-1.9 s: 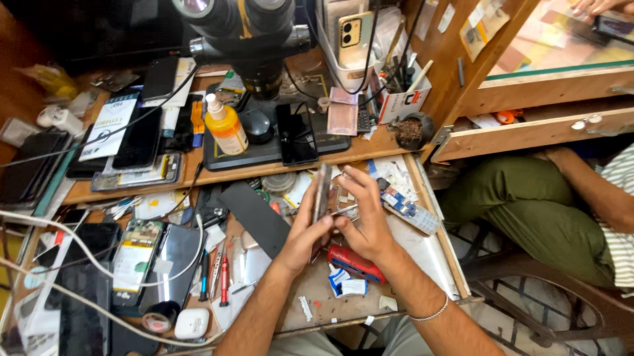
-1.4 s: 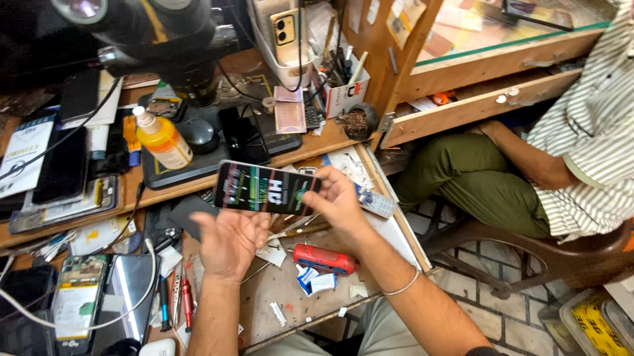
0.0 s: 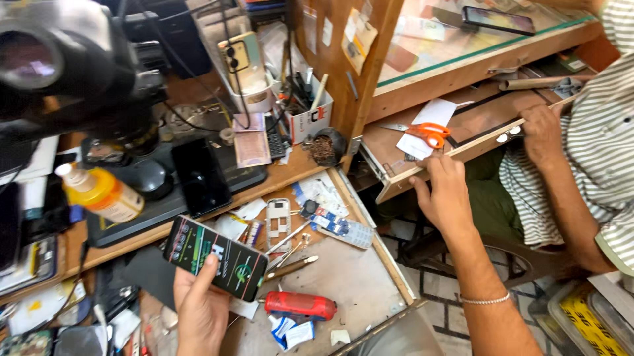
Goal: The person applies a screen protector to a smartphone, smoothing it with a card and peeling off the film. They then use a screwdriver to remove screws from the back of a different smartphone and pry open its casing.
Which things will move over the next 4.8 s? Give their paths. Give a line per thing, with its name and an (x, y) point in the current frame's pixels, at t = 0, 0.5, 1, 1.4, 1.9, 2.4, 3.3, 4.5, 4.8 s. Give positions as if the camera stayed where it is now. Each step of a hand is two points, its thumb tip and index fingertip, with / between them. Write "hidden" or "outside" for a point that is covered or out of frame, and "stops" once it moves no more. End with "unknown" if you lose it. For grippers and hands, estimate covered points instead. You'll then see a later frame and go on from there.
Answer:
wooden drawer with white knobs: (471, 146) (478, 161) stops
right hand: (412, 180)/(422, 164) (436, 194)/(438, 185) (443, 167)/(444, 158) (438, 156)/(455, 127) (398, 142)/(414, 127) (402, 136)/(411, 129) (401, 141)/(406, 142) (401, 140)/(406, 141) (441, 123)/(435, 112)

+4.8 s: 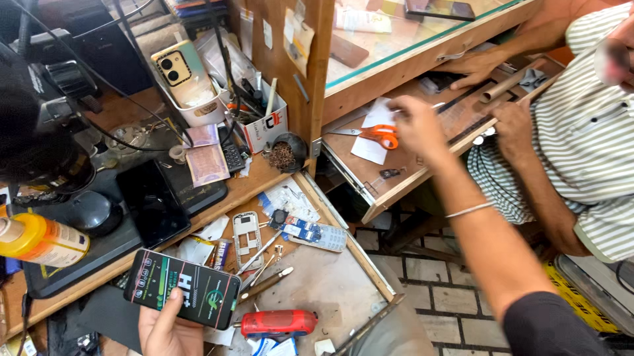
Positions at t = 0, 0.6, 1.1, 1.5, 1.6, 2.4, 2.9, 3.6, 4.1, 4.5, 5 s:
smartphone with HD+ screen film: (182, 289) (184, 292) (184, 290) (167, 295) (162, 306) (106, 353) (131, 354) (221, 278) (226, 270) (238, 256) (223, 279)
red electric screwdriver: (278, 322) (278, 322) (278, 322) (278, 322) (278, 322) (278, 322) (260, 325) (252, 328) stops
left hand: (177, 293)/(167, 268) (180, 305)/(170, 279) (183, 303)/(171, 276) (165, 306)/(151, 283) (159, 313)/(142, 292) outside/(99, 317) outside/(113, 322) (195, 309)/(197, 295) (211, 318)/(216, 280) (195, 307)/(205, 298) (248, 355)/(206, 346)
right hand: (397, 115)/(390, 105) (467, 119)/(459, 112) (446, 122)/(443, 122) (442, 129)/(441, 127) (440, 127)/(438, 125) (369, 210)/(372, 202) outside/(246, 345) (248, 233)/(242, 229) (252, 257)/(190, 281) (262, 236)/(210, 248) (250, 263)/(215, 253)

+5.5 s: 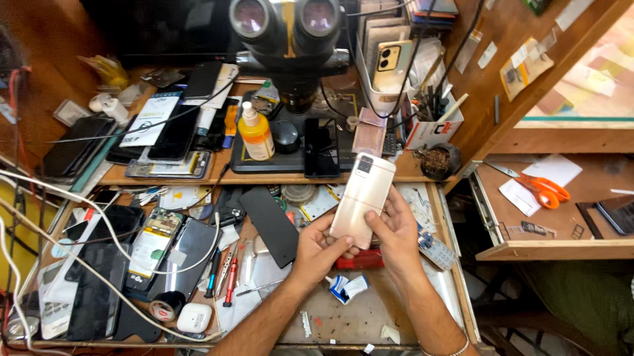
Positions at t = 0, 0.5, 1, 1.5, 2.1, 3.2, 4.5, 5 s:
smartphone with HD+ screen film: (363, 200) (339, 189) (334, 186) (475, 178) (484, 192) (620, 208) (559, 229) (559, 229)
left hand: (350, 238)/(353, 220) (357, 245)/(350, 213) (352, 241)/(344, 212) (377, 259)/(379, 230) (364, 244)/(358, 215) (361, 255)/(360, 227) (306, 236)/(314, 203) (295, 295)/(292, 270)
right hand: (368, 213)/(381, 182) (361, 214)/(355, 193) (361, 213)/(353, 195) (392, 203)/(363, 195) (519, 198)/(466, 170) (619, 196)/outside (380, 287)/(375, 245) (375, 183)/(382, 164)

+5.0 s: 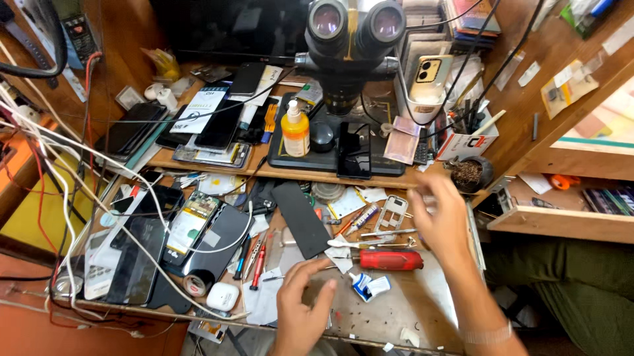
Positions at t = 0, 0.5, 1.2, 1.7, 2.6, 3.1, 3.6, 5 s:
folded banknotes: (402, 140) (399, 140) hidden hidden (432, 318) hidden hidden hidden
red electric screwdriver: (390, 260) (390, 260) (390, 260) (390, 260) (390, 260) (390, 260) (390, 260) (367, 266)
wooden pull-out work tray: (277, 257) (277, 257) (288, 251) (314, 251) (304, 242) (304, 242) (304, 242) (285, 254)
left hand: (332, 289)/(329, 266) (349, 309)/(333, 281) (338, 289)/(331, 274) (336, 270)/(332, 255) (385, 345)/(383, 340) (407, 309)/(403, 300) (406, 308)/(404, 290) outside/(306, 326)
right hand: (411, 192)/(418, 175) (402, 137)/(402, 131) (517, 268)/(517, 261) (427, 259)/(428, 255) (440, 310)/(435, 308) (407, 343)/(418, 325) (385, 285)/(390, 270) (362, 308)/(362, 252)

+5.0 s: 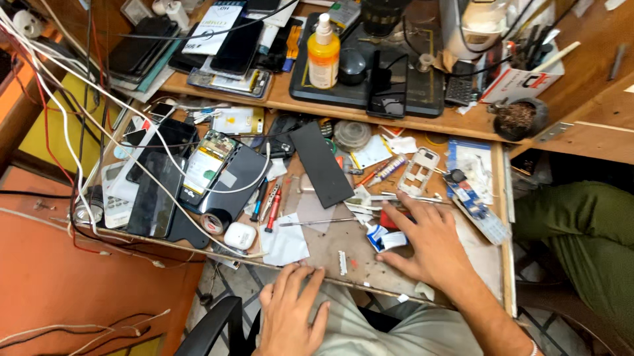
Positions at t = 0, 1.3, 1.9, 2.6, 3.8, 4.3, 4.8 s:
red electric screwdriver: (390, 219) hidden (433, 170) (426, 165) stops
torn blue and white packet: (385, 238) (363, 180) (375, 138) (395, 137) stops
black rectangular sheet: (321, 163) (321, 163) (321, 163) (300, 141) hidden hidden (310, 171)
dark grey smartphone: (236, 182) (245, 161) (222, 142) (217, 185) hidden hidden hidden
left hand: (327, 306)/(319, 269) (244, 195)/(219, 129) (239, 172)/(170, 105) (225, 213)/(177, 143) unknown
right hand: (379, 259)/(386, 203) (375, 191)/(374, 177) (373, 148)/(370, 130) (302, 166)/(324, 146) unknown

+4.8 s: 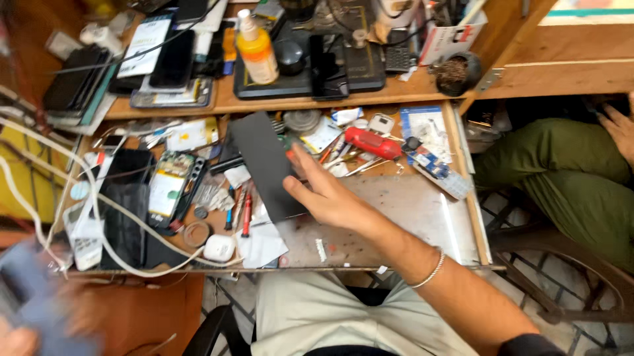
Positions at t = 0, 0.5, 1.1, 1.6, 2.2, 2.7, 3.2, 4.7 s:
black rectangular sheet: (267, 166) (243, 173) stops
light blue smartphone: (40, 297) (321, 195) (314, 167) (317, 170) (314, 172) (315, 178) (322, 183) (315, 186)
light blue phone back cover: (40, 297) (321, 195) (314, 167) (318, 169) (316, 167) (352, 157) (355, 170) (359, 173)
left hand: outside/(60, 241) (308, 167)/(349, 180) (290, 160)/(318, 144) (296, 166)/(329, 149) (299, 165)/(318, 149) (282, 156)/(317, 149) (335, 181)/(333, 163) (314, 189)/(326, 170)
right hand: (291, 184)/(297, 141) (332, 189)/(340, 150) (321, 206)/(337, 165) (328, 206)/(336, 172) (339, 203)/(337, 158) (360, 176)/(369, 147) (359, 170)/(355, 159) (387, 171)/(352, 170)

